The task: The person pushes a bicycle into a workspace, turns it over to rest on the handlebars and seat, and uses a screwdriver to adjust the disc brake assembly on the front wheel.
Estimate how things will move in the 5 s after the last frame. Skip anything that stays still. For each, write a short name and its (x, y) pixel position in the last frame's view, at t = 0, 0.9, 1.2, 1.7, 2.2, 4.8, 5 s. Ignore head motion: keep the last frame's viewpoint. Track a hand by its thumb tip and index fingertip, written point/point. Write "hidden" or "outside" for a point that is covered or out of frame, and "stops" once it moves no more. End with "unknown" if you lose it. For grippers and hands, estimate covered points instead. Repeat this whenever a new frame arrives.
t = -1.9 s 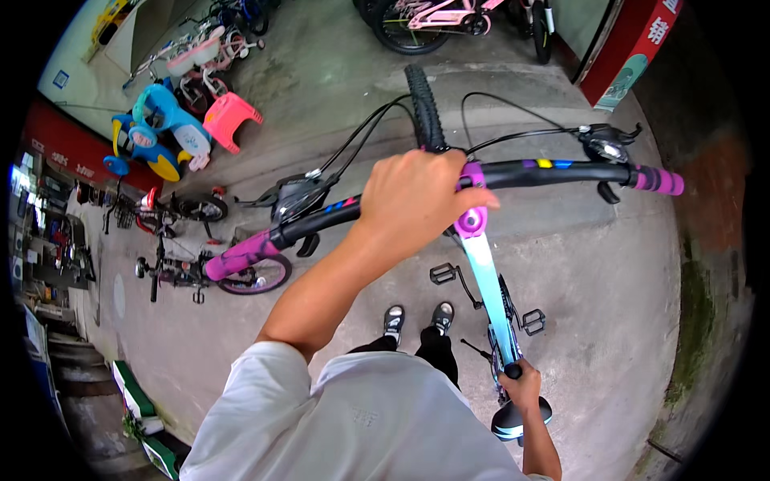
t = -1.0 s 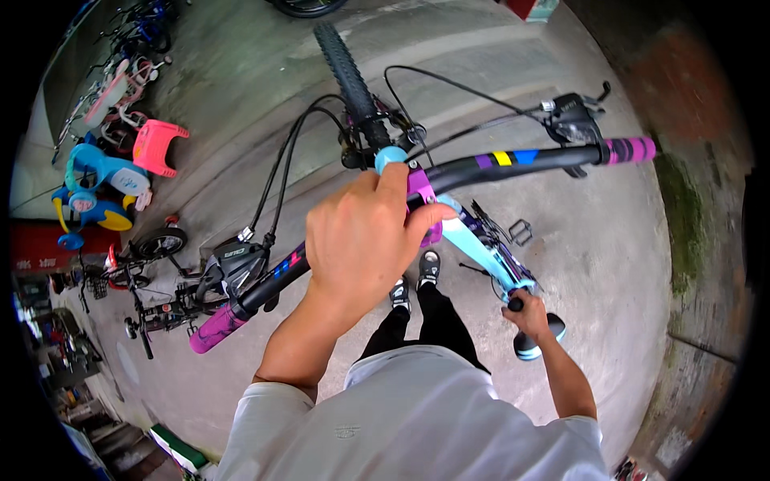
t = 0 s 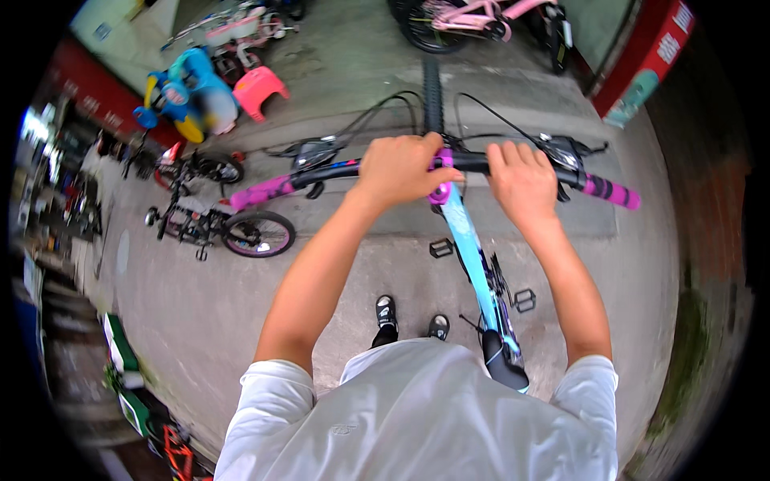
light blue and purple bicycle: (472, 259) (473, 256) (468, 265) (470, 213) (461, 145) outside outside
left hand: (460, 180)/(434, 148) (340, 199)/(295, 196) (345, 233)/(297, 237) (345, 145)/(291, 158) (364, 72)/(311, 87) outside outside
right hand: (500, 160)/(500, 157) (518, 161)/(525, 154) (522, 173)/(525, 167) (530, 90)/(532, 83) (519, 18)/(517, 10) outside outside

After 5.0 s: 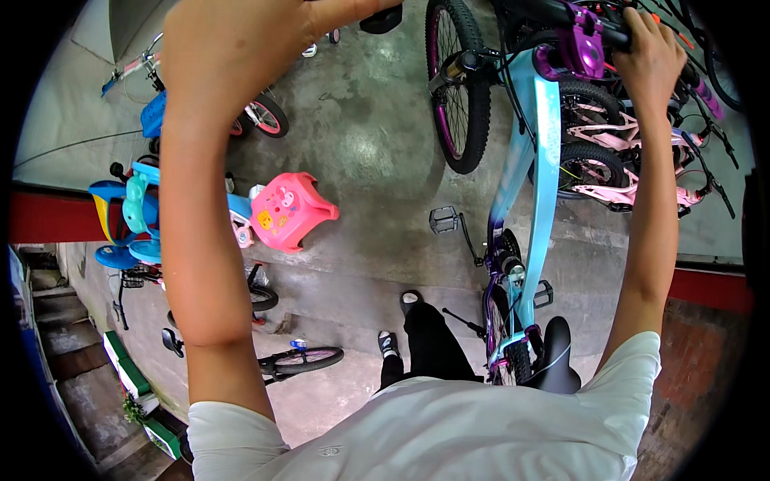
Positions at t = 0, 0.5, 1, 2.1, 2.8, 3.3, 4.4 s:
light blue and purple bicycle: (532, 192) (530, 95) (520, 34) outside outside outside outside
left hand: outside/(304, 5) outside outside outside outside outside outside
right hand: (627, 33)/(637, 26) outside outside outside outside outside outside

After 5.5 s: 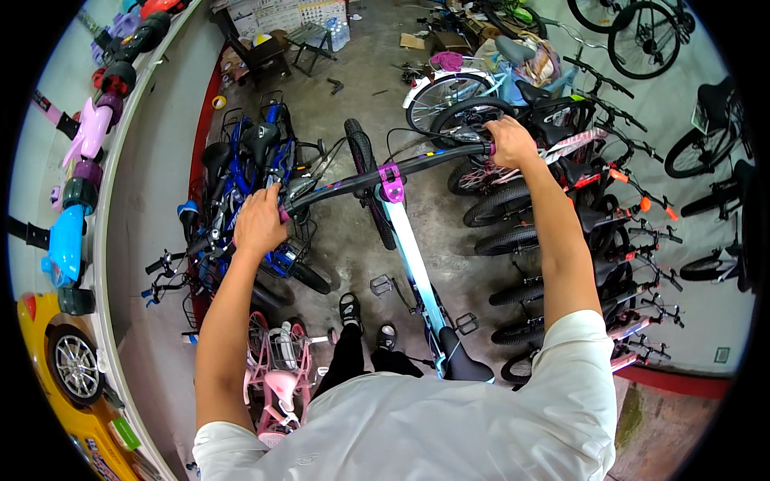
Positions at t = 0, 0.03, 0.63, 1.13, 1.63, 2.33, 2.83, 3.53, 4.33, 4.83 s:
light blue and purple bicycle: (415, 265) (416, 264) (412, 259) (404, 256) (406, 258) (401, 253) (384, 224) (381, 213) (384, 226) (378, 200)
left hand: (278, 220)/(276, 186) (278, 218)/(276, 186) (282, 211)/(281, 180) (278, 202)/(278, 173) (282, 202)/(282, 172) (283, 219)/(278, 183) (274, 229)/(271, 188) (273, 241)/(270, 200) (273, 242)/(270, 197) (270, 232)/(268, 189)
right hand: (494, 149)/(486, 129) (495, 148)/(489, 129) (501, 152)/(486, 121) (496, 134)/(487, 115) (504, 142)/(486, 110) (502, 134)/(499, 121) (499, 139)/(495, 123) (501, 150)/(496, 132) (501, 146)/(497, 131) (487, 139)/(484, 127)

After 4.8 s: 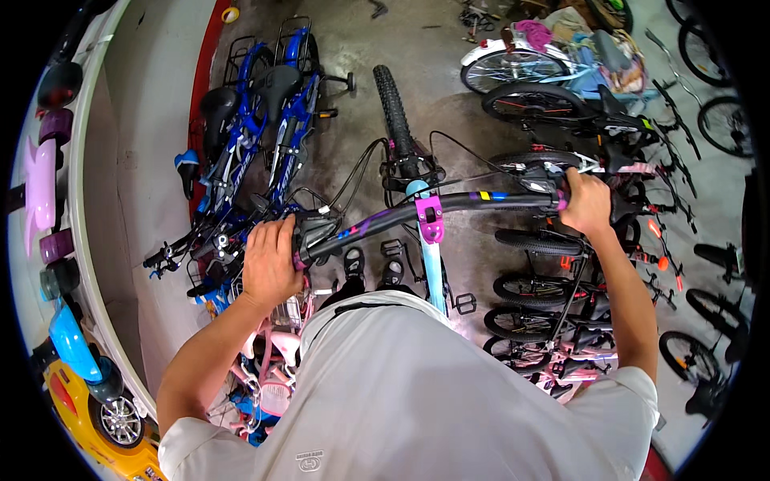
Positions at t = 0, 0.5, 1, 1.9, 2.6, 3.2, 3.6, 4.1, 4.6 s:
light blue and purple bicycle: (432, 267) (431, 312) (436, 300) (448, 282) (443, 305) (440, 296) (443, 299) (445, 296) (460, 300)
left hand: (293, 268)/(290, 219) (289, 261)/(288, 222) (292, 272)/(289, 222) (328, 226)/(336, 182) (327, 248)/(319, 200) (315, 237)/(302, 216) (325, 241)/(314, 191) (322, 248)/(311, 215) (340, 215)/(345, 174)
right hand: (569, 201)/(573, 187) (562, 224)/(569, 185) (577, 222)/(583, 206) (594, 199)/(598, 179) (587, 219)/(589, 183) (587, 221)/(585, 184) (591, 207)/(587, 173) (593, 218)/(588, 183) (586, 209)/(611, 195)

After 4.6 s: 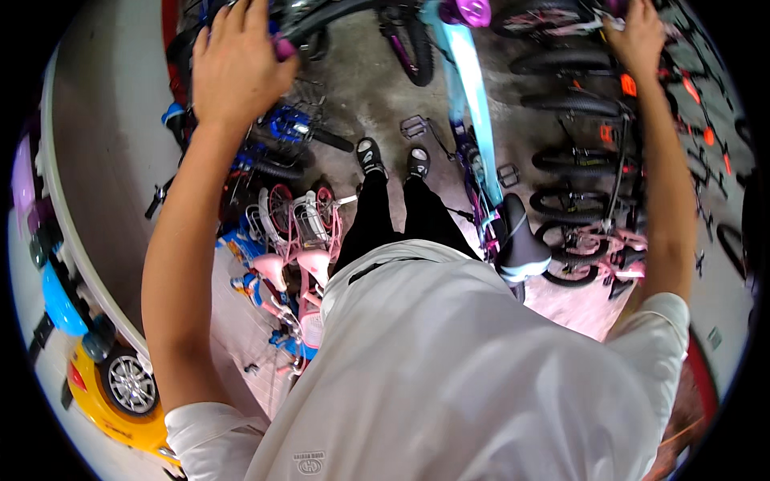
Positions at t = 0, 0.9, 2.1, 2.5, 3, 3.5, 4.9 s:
light blue and purple bicycle: (476, 120) (419, 88) (446, 90) (443, 101) (444, 121) (451, 127) (437, 126)
left hand: (279, 45)/outside (250, 106)/(221, 75) (272, 59)/(256, 14) (256, 76)/(245, 27) (244, 94)/(235, 44) (253, 106)/(249, 52) (334, 175)/(317, 149)
right hand: (600, 11)/outside (519, 214)/(526, 218) (549, 227)/(538, 230) (543, 239)/(532, 242) (538, 251)/(528, 254) (537, 264)/(528, 265) (486, 291)/(489, 286)

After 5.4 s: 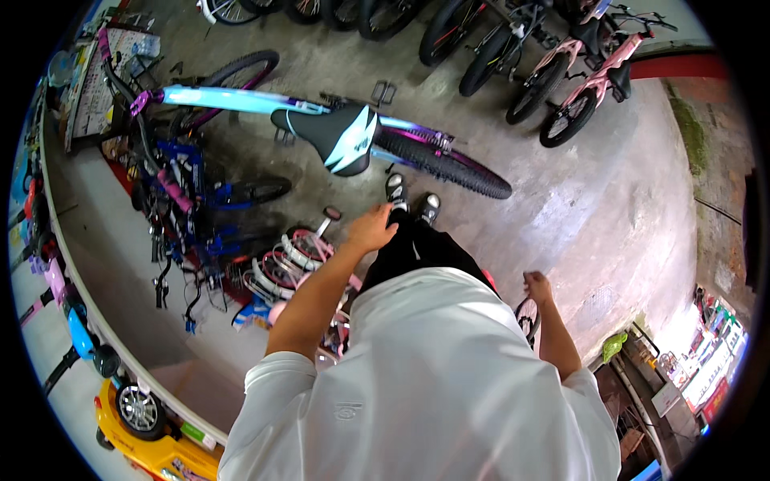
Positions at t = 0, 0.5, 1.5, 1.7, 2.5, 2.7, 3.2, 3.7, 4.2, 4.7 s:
light blue and purple bicycle: (286, 111) (286, 111) (286, 111) (286, 111) (302, 113) (298, 127) (306, 146) (303, 154) (293, 171) (293, 171)
left hand: (392, 225)/(386, 205) (376, 214)/(368, 214) (483, 207)/(469, 209) (470, 184)/(449, 196) (454, 168)/(436, 184) (447, 203)/(427, 217) (420, 246)/(401, 257) (430, 250)/(407, 264) (517, 232)/(502, 240) (366, 164)/(370, 176)
right hand: (524, 273)/(525, 277) (533, 191)/(534, 186) (541, 126)/(523, 111) (477, 132)/(435, 134) (358, 155)/(310, 171) (334, 184)/(288, 196) (320, 228)/(281, 233) (329, 230)/(303, 234) (505, 8)/(503, 6) (401, 15)/(395, 16)

